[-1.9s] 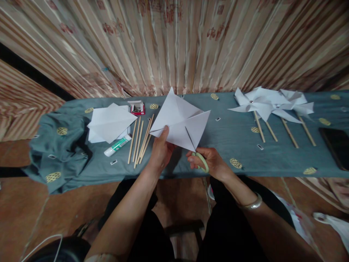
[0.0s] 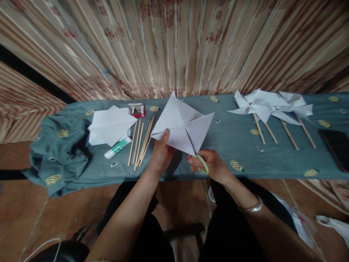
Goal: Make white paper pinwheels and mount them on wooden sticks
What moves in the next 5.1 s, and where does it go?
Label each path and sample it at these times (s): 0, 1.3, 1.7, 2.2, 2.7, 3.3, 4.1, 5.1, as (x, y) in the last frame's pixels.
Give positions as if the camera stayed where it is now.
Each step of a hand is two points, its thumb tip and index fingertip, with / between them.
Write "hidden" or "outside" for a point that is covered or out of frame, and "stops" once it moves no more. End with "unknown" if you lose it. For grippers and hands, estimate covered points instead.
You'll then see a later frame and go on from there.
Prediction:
white paper square with diagonal slits: (181, 125) (178, 142) (177, 139) stops
green-handled scissors: (196, 154) (228, 135) (228, 137) stops
green and white glue stick: (118, 147) (118, 147) (111, 152) (119, 145) (161, 150) (195, 131) (199, 130) (187, 130)
white glue stick cap: (109, 154) (109, 154) (106, 156) (132, 159) (166, 163) (183, 142) (168, 145) hidden
left hand: (170, 127)/(172, 124) (164, 143)/(152, 128) (133, 145)/(136, 137) (123, 147)/(123, 140) (161, 152)/(162, 144) (186, 152)/(178, 135) (173, 149)/(170, 142) (177, 153)/(179, 148)
right hand: (185, 161)/(188, 163) (229, 142)/(234, 135) (229, 143)/(232, 137) (231, 139)/(239, 133) (171, 153)/(169, 147) (186, 139)/(182, 136) (194, 132)/(193, 130) (179, 136)/(181, 133)

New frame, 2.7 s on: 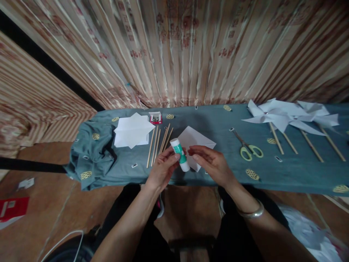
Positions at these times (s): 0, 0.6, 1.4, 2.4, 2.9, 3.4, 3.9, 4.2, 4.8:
green and white glue stick: (180, 154) (211, 138) (215, 137) (201, 137) (197, 137) (195, 138) (194, 139) stops
white glue stick cap: (185, 166) (201, 147) (185, 150) hidden hidden hidden hidden hidden hidden
left hand: (182, 155)/(181, 149) (203, 157)/(195, 141) (191, 154)/(187, 147) (192, 158)/(193, 153) stops
right hand: (190, 157)/(187, 152) (205, 144)/(200, 142) (211, 139)/(210, 137) (194, 142)/(196, 140) (192, 142)/(195, 143) (189, 142)/(193, 143) (190, 144)/(191, 143) (190, 145)/(191, 144) (191, 147)/(191, 145)

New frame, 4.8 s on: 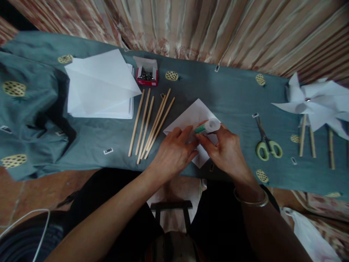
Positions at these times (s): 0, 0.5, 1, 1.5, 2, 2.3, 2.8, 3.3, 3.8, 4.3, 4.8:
green and white glue stick: (206, 127) (208, 128) (211, 128) (213, 127) (213, 125) (213, 124) (211, 123) (209, 124) (237, 114) (227, 123) (218, 132)
white glue stick cap: hidden hidden hidden hidden hidden hidden hidden hidden hidden (185, 132) (198, 136)
left hand: (195, 151)/(196, 142) (195, 152)/(197, 141) (196, 152)/(198, 142) (196, 152)/(197, 141) (195, 152)/(198, 142) (195, 152)/(198, 142) (194, 151)/(198, 142) (195, 151)/(198, 142) (196, 149)/(199, 138) (194, 140)/(194, 126) (198, 144)/(201, 130)
right hand: (198, 135)/(199, 130) (200, 136)/(201, 130) (202, 136)/(203, 129) (203, 135)/(205, 128) (204, 132)/(205, 128) (203, 131)/(206, 128) (202, 130)/(204, 126) (201, 131)/(202, 125) (236, 114)/(228, 115) (232, 122)/(222, 121) (226, 135)/(219, 129)

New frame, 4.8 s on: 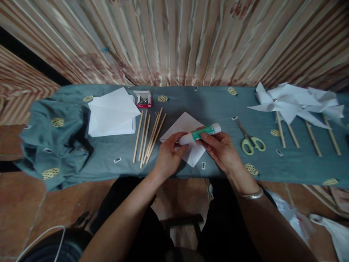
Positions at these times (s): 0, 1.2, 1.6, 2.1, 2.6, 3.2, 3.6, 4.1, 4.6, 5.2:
green and white glue stick: (201, 134) (131, 131) (132, 133) stops
white glue stick cap: (185, 139) (122, 139) (125, 140) (122, 142) stops
left hand: (187, 146)/(188, 135) (128, 139)/(128, 133) (131, 142)/(122, 129) (195, 167)/(198, 154) (198, 160)/(197, 150) (191, 155)/(196, 148) (190, 153)/(195, 145) (190, 154)/(196, 141) (191, 153)/(195, 143) (192, 153)/(195, 146)
right hand: (201, 134)/(199, 131) (207, 151)/(203, 146) (204, 163)/(198, 150) (200, 163)/(195, 147) (200, 153)/(193, 152) (199, 146)/(195, 143) (198, 147)/(195, 144) (198, 146)/(194, 145) (201, 145)/(196, 141) (201, 144)/(191, 141)

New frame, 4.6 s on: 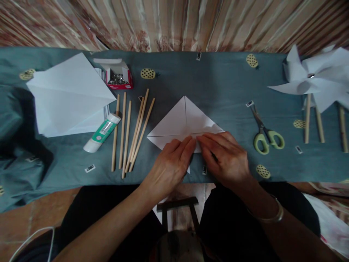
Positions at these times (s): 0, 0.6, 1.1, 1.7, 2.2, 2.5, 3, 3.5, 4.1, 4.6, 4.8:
left hand: (188, 156)/(195, 142) (190, 156)/(194, 146) (190, 157)/(194, 146) (192, 160)/(193, 148) (191, 160)/(193, 151) (187, 161)/(189, 147) (188, 163)/(192, 150) (185, 163)/(188, 149) (187, 164)/(193, 151) stops
right hand: (202, 146)/(196, 140) (203, 145)/(188, 140) (197, 146)/(186, 140) (212, 138)/(197, 134) (209, 142)/(197, 130) (212, 126)/(207, 109) (199, 146)/(198, 146) (198, 148)/(198, 151) (197, 146)/(197, 150) stops

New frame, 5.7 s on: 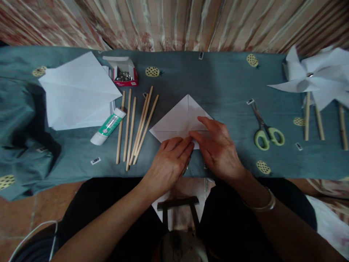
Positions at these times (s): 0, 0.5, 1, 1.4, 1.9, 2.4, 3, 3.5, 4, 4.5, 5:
right hand: (200, 142)/(187, 136) (197, 141)/(185, 137) (198, 141)/(186, 137) (206, 119)/(204, 106) (195, 114)/(198, 110) (199, 107)/(194, 103) (215, 110)/(210, 106) (212, 128)/(216, 123) (219, 122)/(210, 119) (207, 126)/(204, 125) (203, 127)/(206, 133)

